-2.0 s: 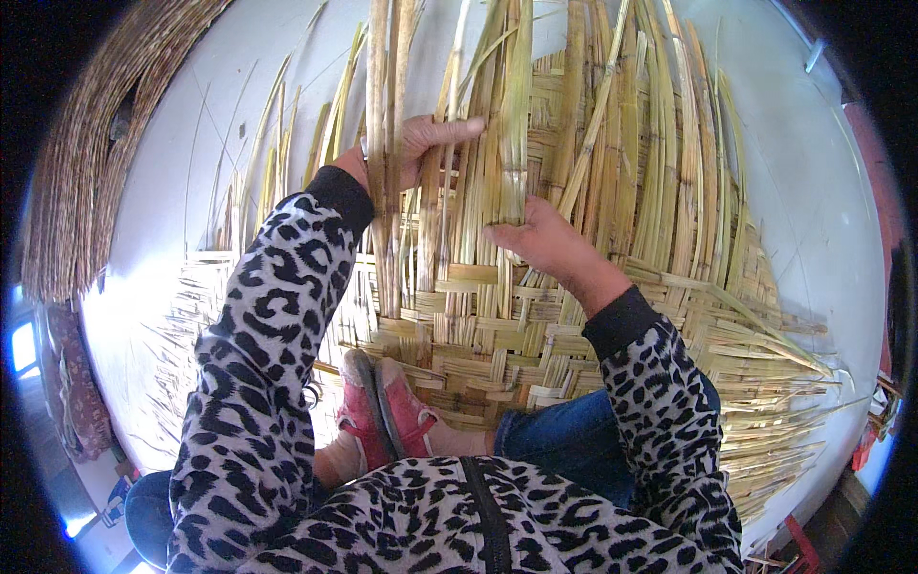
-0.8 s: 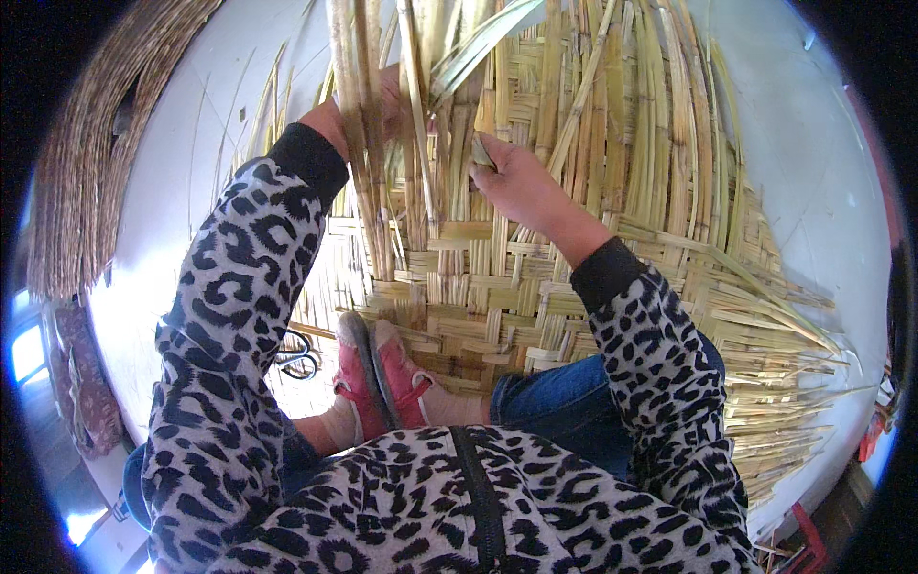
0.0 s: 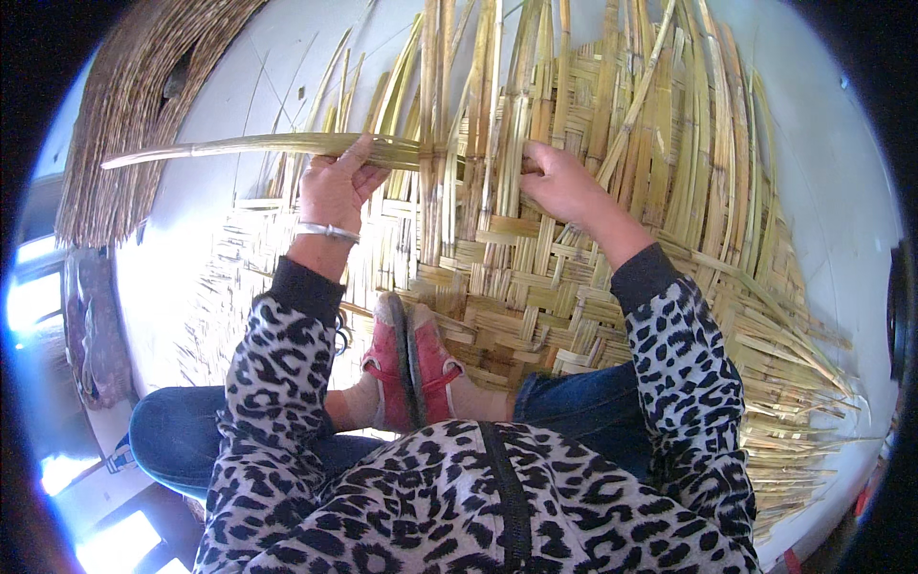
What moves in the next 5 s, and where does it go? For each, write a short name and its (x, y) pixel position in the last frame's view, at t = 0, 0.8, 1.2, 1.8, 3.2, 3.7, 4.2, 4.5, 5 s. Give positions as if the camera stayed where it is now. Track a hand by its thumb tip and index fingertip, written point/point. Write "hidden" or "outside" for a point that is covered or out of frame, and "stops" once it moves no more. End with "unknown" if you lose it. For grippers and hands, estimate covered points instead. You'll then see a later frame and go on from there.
flat green-yellow reed strip: (323, 145) (348, 199) (356, 199) (341, 196) (408, 115) (411, 115) (422, 115) (438, 111) (348, 123)
left hand: (363, 138)/(365, 138) (368, 189)/(366, 198) (372, 190)/(371, 197) (355, 185)/(357, 190) (390, 152)/(384, 144) (413, 158)/(398, 160) (435, 157)/(428, 151) (423, 161)/(412, 158) (372, 152)/(387, 136)
right hand: (524, 179)/(524, 162) (500, 145)/(520, 149) (509, 149)/(530, 144) (534, 173)/(555, 159) (422, 180)/(437, 173) (416, 183)/(437, 181) (423, 181)/(441, 178) (429, 177)/(450, 179) (418, 185)/(429, 165)

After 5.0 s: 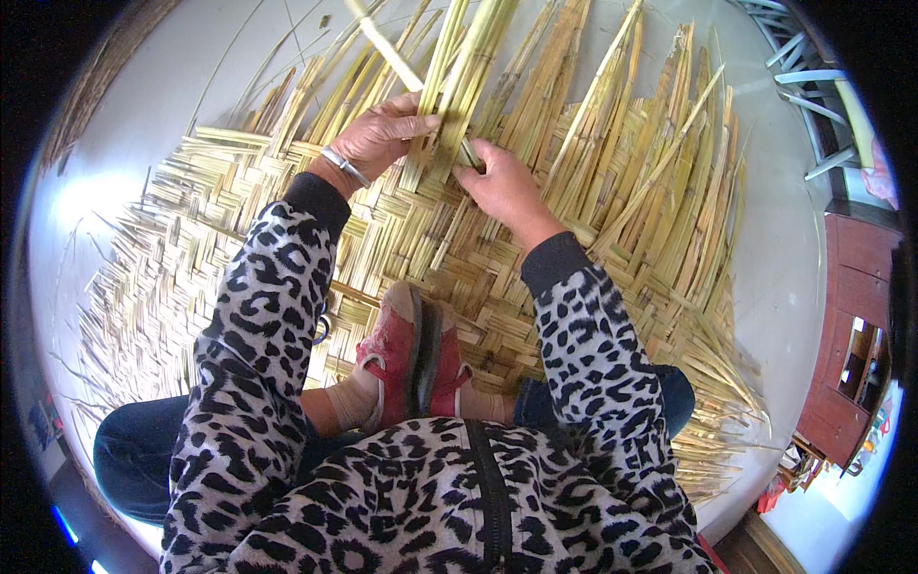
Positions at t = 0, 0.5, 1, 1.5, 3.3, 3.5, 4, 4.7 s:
flat green-yellow reed strip: (406, 75) (315, 121) (293, 114) (257, 106) (338, 140) (354, 115) (414, 62) (441, 71)
left hand: (434, 120)/(448, 107) (395, 136)/(398, 129) (393, 149)/(401, 131) (394, 137)/(396, 114) (336, 140)/(318, 125) (358, 91)/(355, 78) (401, 100)/(388, 94) (409, 99)/(384, 97)
right hand: (459, 170)/(467, 151) (470, 180)/(478, 154) (459, 122)/(466, 125) (451, 112)/(462, 122) (366, 144)/(373, 127) (369, 132)/(376, 123) (398, 124)/(412, 121) (413, 119)/(421, 119)

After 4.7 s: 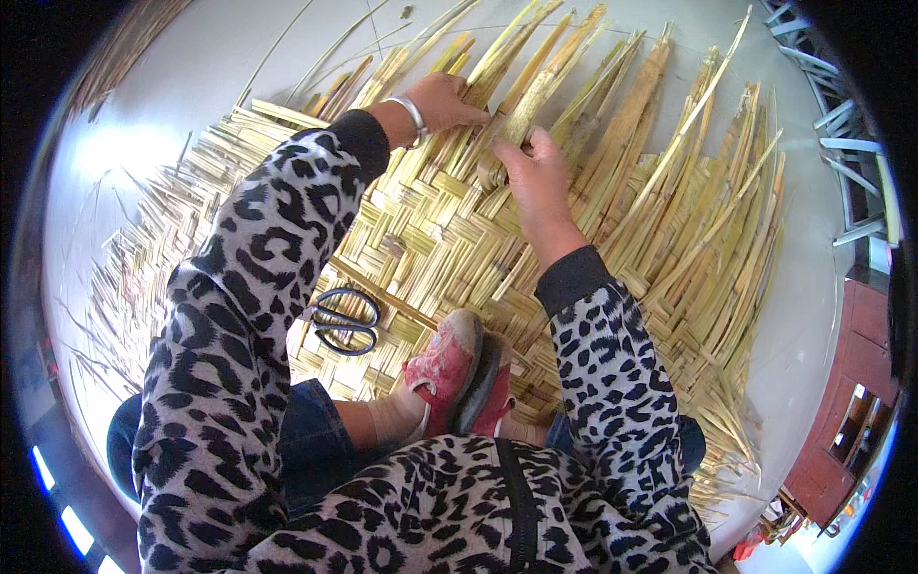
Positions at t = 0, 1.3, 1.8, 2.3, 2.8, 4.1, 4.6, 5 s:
flat green-yellow reed strip: (534, 98) (328, 101) (389, 53) (408, 47) (417, 38) (434, 42) (438, 53) (376, 66)
left hand: (495, 119)/(464, 109) (365, 119)/(370, 114) (369, 100)/(386, 89) (406, 87)/(406, 76) (400, 78)/(381, 72) (410, 100)/(395, 110) (388, 111)/(398, 98) (372, 72)/(390, 72)
right hand: (498, 142)/(503, 142) (400, 130)/(407, 112) (394, 119)/(418, 121) (397, 114)/(415, 125) (399, 119)/(420, 131) (406, 116)/(424, 136) (411, 112)/(427, 126) (403, 126)/(409, 130)

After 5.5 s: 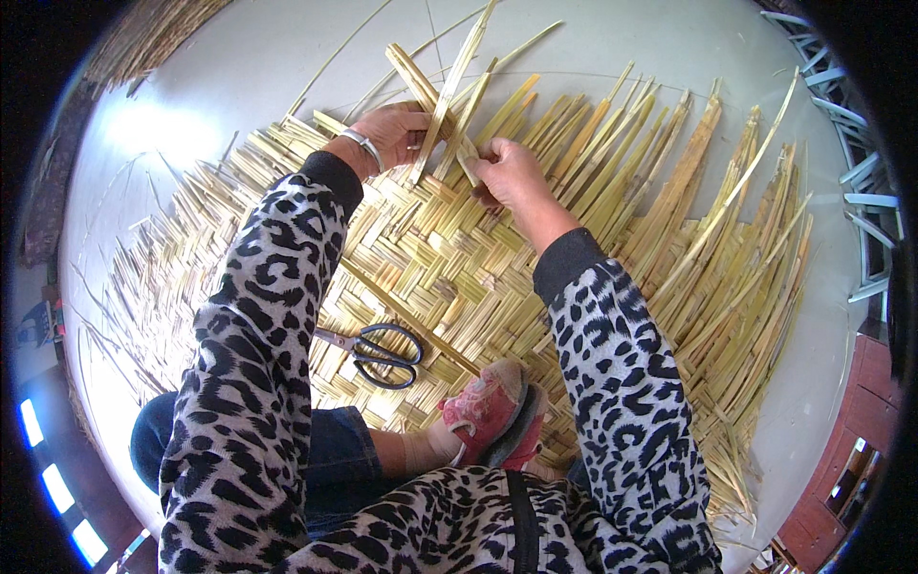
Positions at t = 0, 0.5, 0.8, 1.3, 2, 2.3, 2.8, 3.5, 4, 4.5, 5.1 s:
flat green-yellow reed strip: (427, 98) (396, 98) (397, 96) (364, 132) (365, 114) (356, 113) (350, 122) (384, 145) hidden hidden hidden
long thin green reed strip: hidden hidden hidden hidden hidden hidden hidden hidden (751, 465) (737, 429) (738, 412)
left hand: (435, 113)/(443, 116) (428, 118)/(426, 124) (423, 126)/(403, 127) (397, 149)/(393, 150) (425, 126)/(414, 115) (419, 125)/(407, 120) (423, 130)/(409, 121) (458, 227)/(471, 186) (440, 205)/(443, 178) (680, 336)/(680, 307) (684, 302)/(674, 290)
right hand: (467, 160)/(474, 164) (470, 174)/(481, 151) (474, 236)/(475, 210) (501, 274)/(513, 236) (502, 272)/(515, 234) (506, 269)/(527, 229) (508, 270)/(526, 231) (506, 270)/(524, 235) (698, 400)/(700, 389) (745, 418)/(735, 411) (752, 413)/(744, 410)

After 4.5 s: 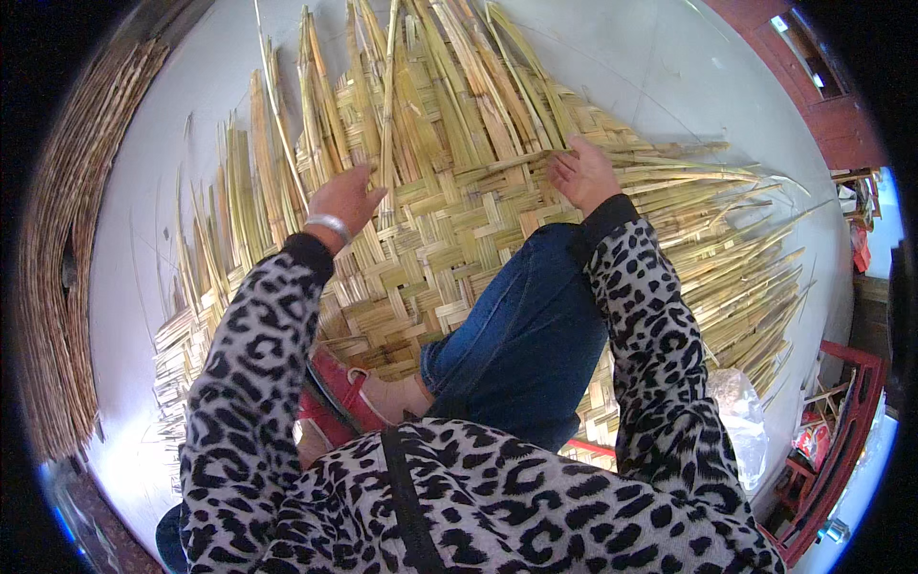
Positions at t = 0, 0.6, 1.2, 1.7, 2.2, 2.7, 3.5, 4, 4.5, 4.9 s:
long thin green reed strip: (567, 152) (553, 142) (540, 156) (540, 156) (540, 156) (540, 156) (597, 131) (568, 115) (396, 83) (390, 83)
left hand: (382, 191)/(366, 179) (375, 169)/(364, 174) (365, 175)/(366, 180) (378, 174)/(376, 176) (379, 194)/(358, 188) (384, 201)/(367, 194) (492, 173)/(476, 164) (502, 174)/(490, 169) (477, 156)/(457, 154) (469, 146)/(451, 152)
right hand: (570, 135)/(566, 144) (574, 124)/(569, 132) (477, 168)/(493, 190) (370, 166)/(380, 166) (367, 172)/(380, 168) (480, 137)/(481, 138) (590, 132)/(581, 129) (554, 36)/(554, 18) (496, 131)/(504, 126) (472, 138)/(481, 134)

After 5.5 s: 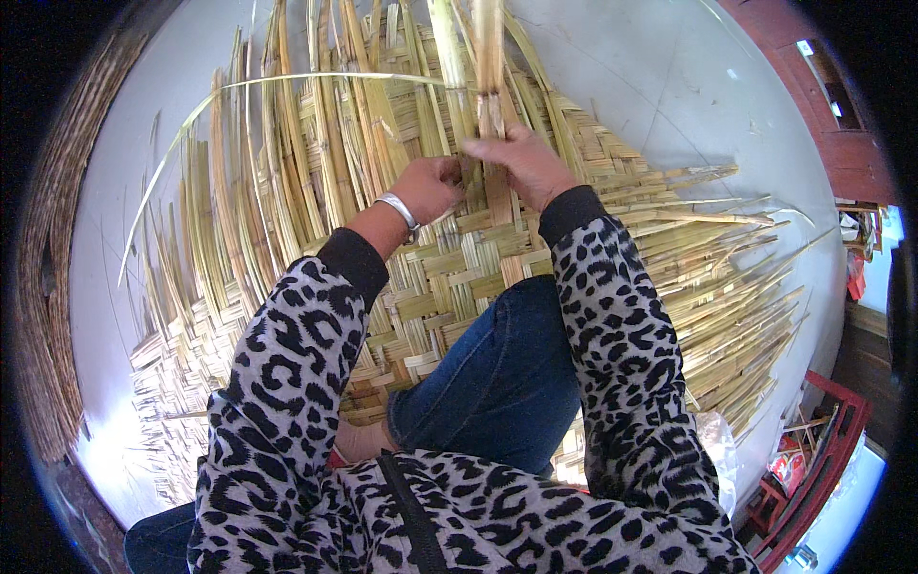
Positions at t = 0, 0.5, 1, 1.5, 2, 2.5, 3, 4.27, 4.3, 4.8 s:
long thin green reed strip: (366, 76) outside hidden hidden hidden hidden hidden hidden hidden hidden
green reed strip with bent tip: (631, 181) (560, 185) (570, 165) (581, 154) (577, 156) (612, 155) (607, 158) (600, 180) stops
left hand: (464, 191)/(459, 180) (458, 194)/(456, 184) (465, 199)/(457, 190) (480, 182)/(472, 178) (488, 172)/(469, 165) (490, 182)/(477, 174) (487, 186)/(480, 174) (461, 253)/(453, 210) stops
right hand: (481, 132)/(476, 131) (551, 129)/(547, 130) (572, 157)/(563, 150) (524, 163)/(516, 165) (526, 169)/(522, 178) (532, 163)/(535, 156) (521, 170)/(518, 161) (511, 189)/(521, 177) (512, 188)/(523, 175) (587, 175)/(607, 167)

